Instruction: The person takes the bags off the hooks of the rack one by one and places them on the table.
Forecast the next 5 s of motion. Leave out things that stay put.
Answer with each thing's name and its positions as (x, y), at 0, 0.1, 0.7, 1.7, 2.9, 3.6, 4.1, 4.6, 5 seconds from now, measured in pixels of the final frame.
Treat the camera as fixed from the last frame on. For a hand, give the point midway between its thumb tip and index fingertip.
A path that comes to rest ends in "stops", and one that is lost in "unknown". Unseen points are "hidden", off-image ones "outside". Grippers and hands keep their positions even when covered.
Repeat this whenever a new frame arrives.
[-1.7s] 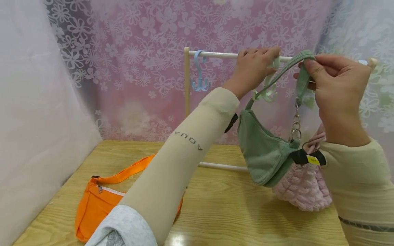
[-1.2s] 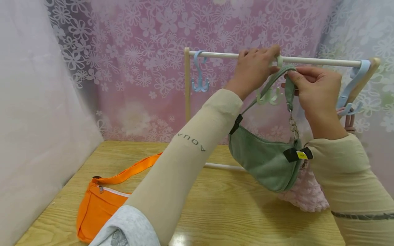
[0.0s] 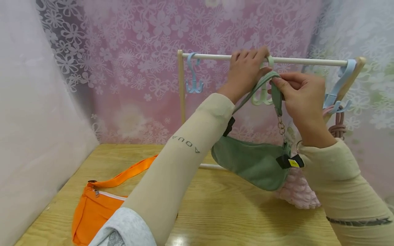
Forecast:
green shoulder bag: (252, 163) (252, 164) (248, 174) (237, 193) (211, 206) (202, 218) (198, 220) (193, 216) (193, 214)
left hand: (274, 64) (274, 64) (257, 72) (235, 141) (212, 148) (202, 162) (195, 166) (191, 161) (192, 156)
right hand: (278, 77) (278, 79) (280, 89) (277, 104) (261, 136) (252, 154) (247, 153) (233, 149) (228, 150)

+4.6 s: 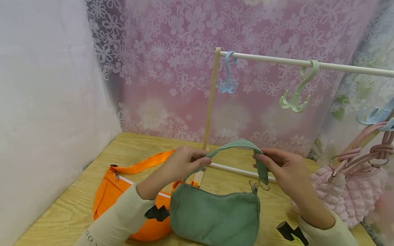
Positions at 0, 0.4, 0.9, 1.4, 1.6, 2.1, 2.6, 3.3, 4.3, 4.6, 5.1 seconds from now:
left hand: (215, 160) (215, 156) (215, 163) (212, 163) (211, 166) (211, 168) (213, 170) (231, 165) (275, 139) (295, 128) (323, 103)
right hand: (260, 154) (254, 154) (247, 156) (244, 157) (244, 160) (242, 165) (242, 164) (243, 165) (272, 168) (284, 167) (310, 161)

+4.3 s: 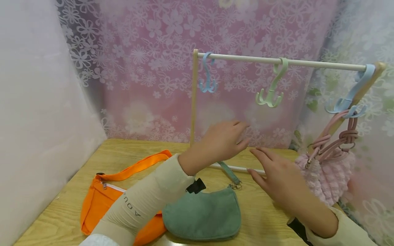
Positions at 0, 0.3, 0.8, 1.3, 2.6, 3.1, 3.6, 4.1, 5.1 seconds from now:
pink quilted handbag: (326, 178) (326, 178) (326, 178) (326, 178) hidden (308, 185) (309, 183) (310, 182) (315, 178)
left hand: (254, 133) (270, 122) (293, 97) (329, 77) (364, 88) (370, 86) (365, 88) (366, 81) (374, 80)
right hand: (252, 161) (263, 159) (286, 152) (333, 123) unknown

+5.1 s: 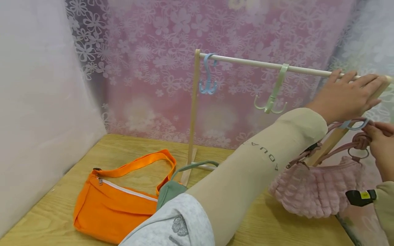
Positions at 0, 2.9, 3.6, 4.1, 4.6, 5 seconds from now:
pink quilted handbag: (316, 189) hidden (307, 198) (297, 196) (294, 201) (287, 210)
left hand: (384, 92) (360, 99) (334, 130) (311, 159) (300, 157) (291, 164)

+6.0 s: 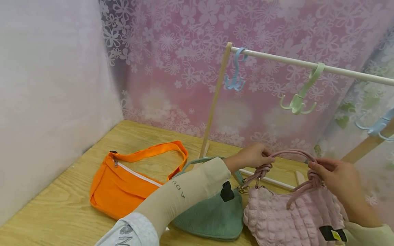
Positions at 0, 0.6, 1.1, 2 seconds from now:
pink quilted handbag: (291, 219) (274, 215) stops
left hand: (277, 164) (260, 167) (256, 170) (254, 174)
right hand: (315, 161) (288, 164) (285, 165) (280, 163)

